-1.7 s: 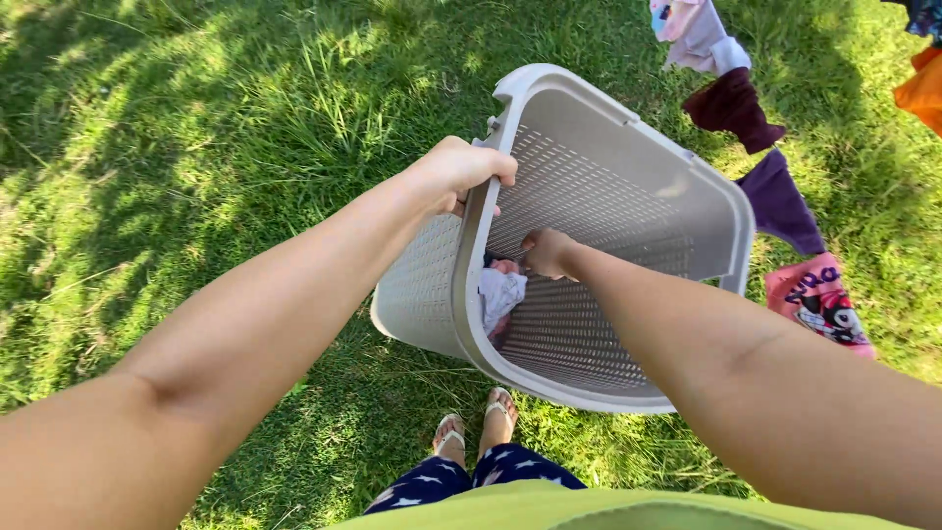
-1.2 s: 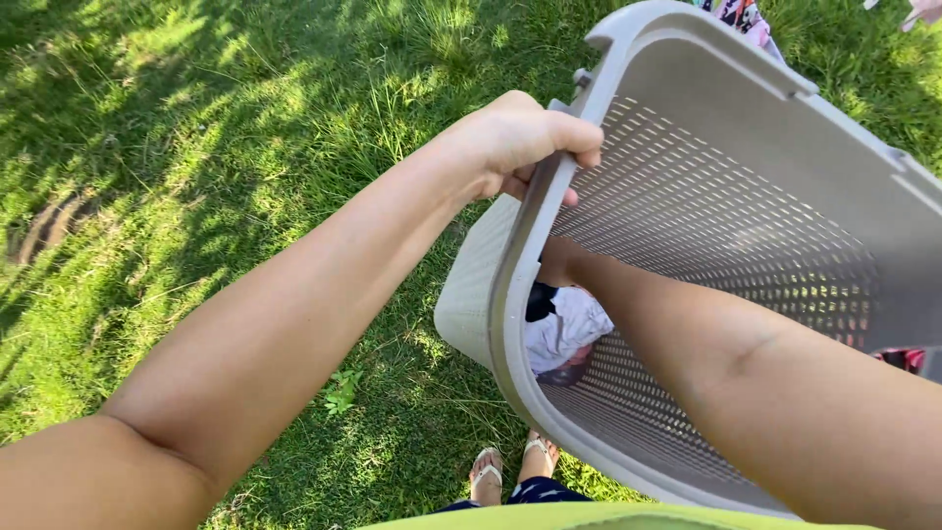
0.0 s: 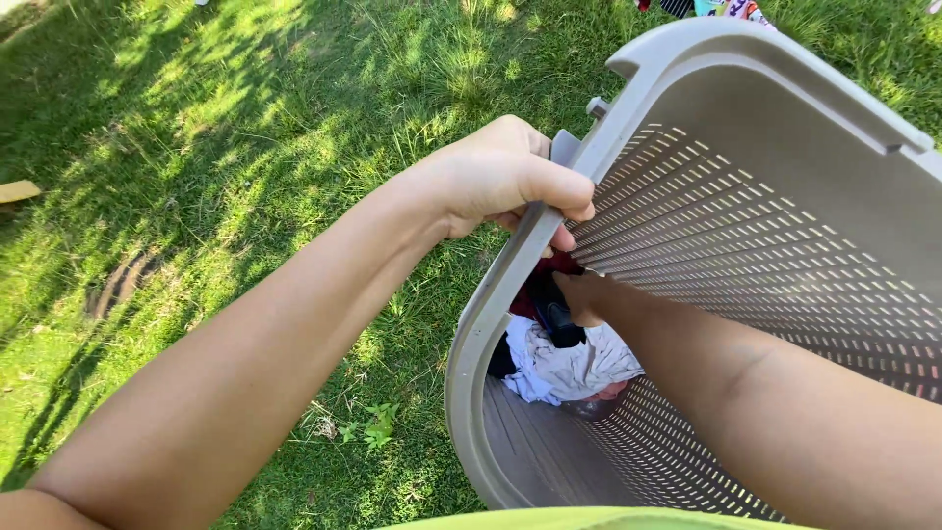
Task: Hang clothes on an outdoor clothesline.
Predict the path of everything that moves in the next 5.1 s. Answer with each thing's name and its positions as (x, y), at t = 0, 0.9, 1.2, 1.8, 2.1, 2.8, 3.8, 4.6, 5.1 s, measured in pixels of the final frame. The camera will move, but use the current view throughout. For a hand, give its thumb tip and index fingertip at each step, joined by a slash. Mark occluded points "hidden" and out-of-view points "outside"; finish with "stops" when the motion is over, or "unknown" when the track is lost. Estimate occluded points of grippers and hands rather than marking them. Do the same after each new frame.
gray plastic laundry basket: (706, 287) (654, 265) (677, 252) (675, 325) (658, 307) (609, 304) stops
maroon bodysuit with padded cups: (553, 268) (612, 212) (555, 252) (615, 291) (660, 281) (707, 229) (752, 180) (887, 200) outside
left hand: (583, 208)/(582, 202) (578, 225)/(596, 206) (565, 197)/(568, 196) (603, 247)/(601, 249) (587, 268)/(584, 271) (525, 281)/(510, 284) (643, 171)/(647, 178) (746, 125)/(767, 122) (846, 237)/(820, 227)
right hand: (577, 315)/(557, 279) (550, 285)/(531, 266) (566, 284)/(554, 265) (642, 324)/(653, 323) (659, 325)/(669, 335) (689, 291)/(690, 296) (879, 235)/(862, 229) outside outside

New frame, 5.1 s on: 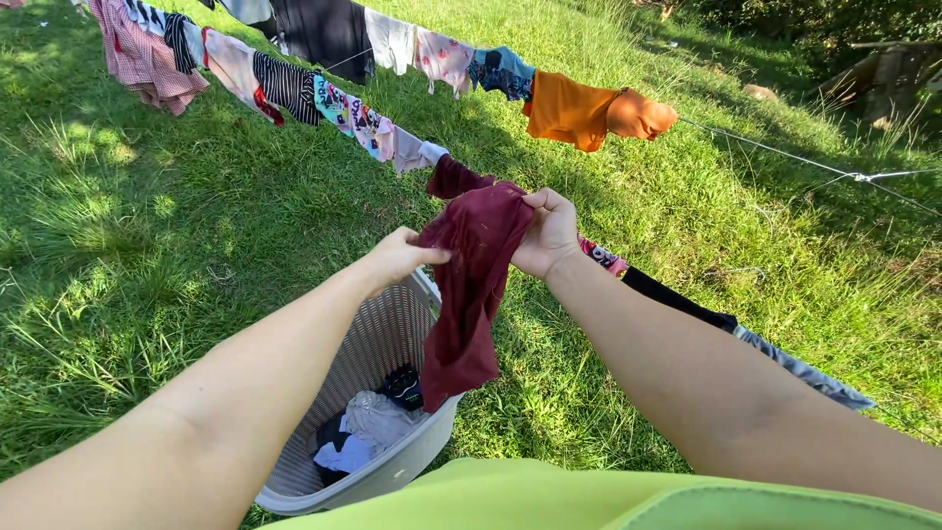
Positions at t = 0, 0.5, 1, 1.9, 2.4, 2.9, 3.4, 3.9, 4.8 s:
maroon bodysuit with padded cups: (469, 280) (450, 274) (443, 276) (437, 274) (445, 235) (420, 204) (395, 226) (385, 276) (401, 279)
left hand: (446, 266)/(434, 260) (409, 190)/(419, 177) (388, 203)/(403, 173) (460, 301)/(436, 288) (413, 121)/(448, 141) (383, 96)/(436, 115) (327, 119)/(380, 129) (292, 257)/(310, 254) (288, 308)/(290, 274)
right hand: (528, 195)/(505, 192) (541, 206)/(523, 207) (523, 222)/(499, 225) (459, 184)/(450, 183) (513, 294)/(509, 299) (480, 318)/(472, 303) (480, 269)/(475, 274) (525, 234)/(519, 223) (511, 221)/(509, 210)

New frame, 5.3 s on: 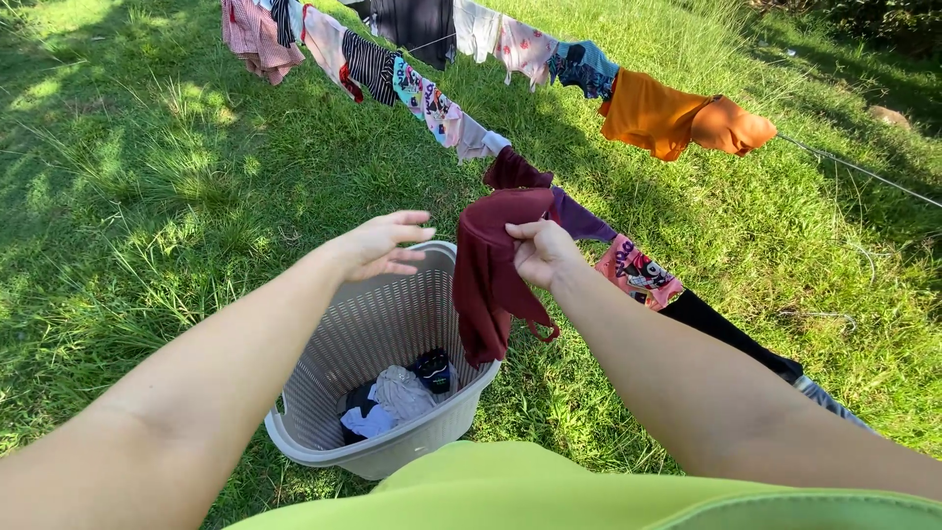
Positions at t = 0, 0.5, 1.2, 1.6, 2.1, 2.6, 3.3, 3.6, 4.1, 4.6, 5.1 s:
maroon bodysuit with padded cups: (492, 272) (448, 242) (450, 267) (466, 261) (471, 241) (489, 243) (486, 235) (489, 240) (493, 244) (493, 246) (495, 253)
left hand: (430, 233)/(427, 217) (434, 178)/(457, 192) (443, 196)/(445, 212) (424, 297)/(395, 302) (481, 284)/(491, 298) (469, 267)/(472, 265) (467, 268)/(491, 268) (457, 258)/(464, 260) (459, 247)/(457, 238) (466, 251)/(461, 223) (472, 281)/(486, 256)
right hand: (513, 222)/(514, 209) (493, 215)/(469, 204) (489, 200)/(489, 188) (508, 188)/(501, 178) (540, 188)/(534, 181) (552, 199)/(548, 191) (551, 189)/(539, 182) (556, 200)/(547, 191) (562, 208)/(553, 199) (563, 207)/(555, 198) (563, 216)/(555, 208)

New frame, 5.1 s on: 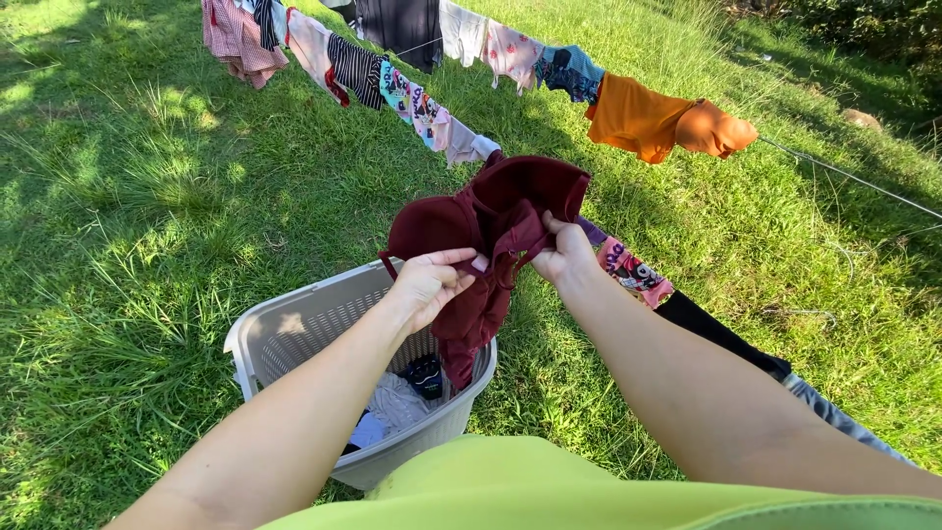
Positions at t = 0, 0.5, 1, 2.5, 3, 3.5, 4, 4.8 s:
maroon bodysuit with padded cups: (483, 250) (483, 260) (438, 309) (422, 326) (424, 320) (423, 317) (429, 324) (436, 331)
left hand: (460, 278)/(473, 253) (461, 262)/(460, 249) (440, 224)/(444, 195) (422, 226)/(465, 227) (416, 220)/(457, 220) (417, 218)/(457, 219) (421, 224)/(462, 225) (427, 242)/(468, 223)
right hand: (549, 213)/(540, 205) (551, 224)/(544, 215) (500, 275)/(490, 286) (438, 269)/(432, 270) (441, 272)/(435, 271) (441, 271)/(434, 271) (447, 271)/(440, 271) (457, 283)/(445, 282)

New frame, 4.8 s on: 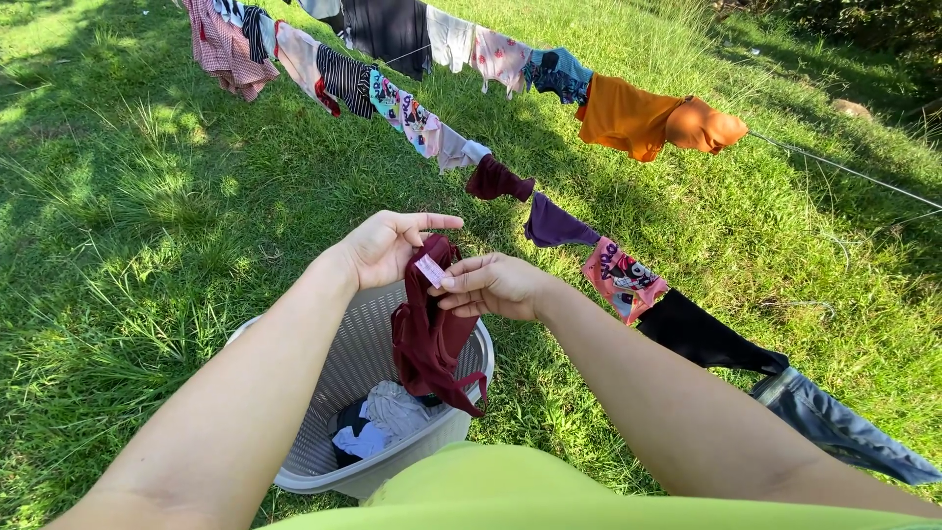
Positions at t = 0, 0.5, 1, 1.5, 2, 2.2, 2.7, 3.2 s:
maroon bodysuit with padded cups: (431, 330) (430, 323) (436, 297) (449, 297) (447, 291) (445, 280) (442, 253) (409, 322)
left hand: (418, 241)/(459, 221) (430, 249)/(461, 223) (448, 217)/(456, 197) (424, 221)/(426, 221) (389, 333)/(375, 325) (389, 326)/(399, 364) (423, 305)/(440, 322) (307, 313)/(312, 297)
right hand: (450, 281)/(438, 281) (454, 279)/(444, 279) (451, 304)/(457, 289) (498, 251)/(497, 260) (501, 217)/(496, 216) (503, 217)/(498, 215) (502, 194)/(498, 195) (480, 253)/(479, 257)

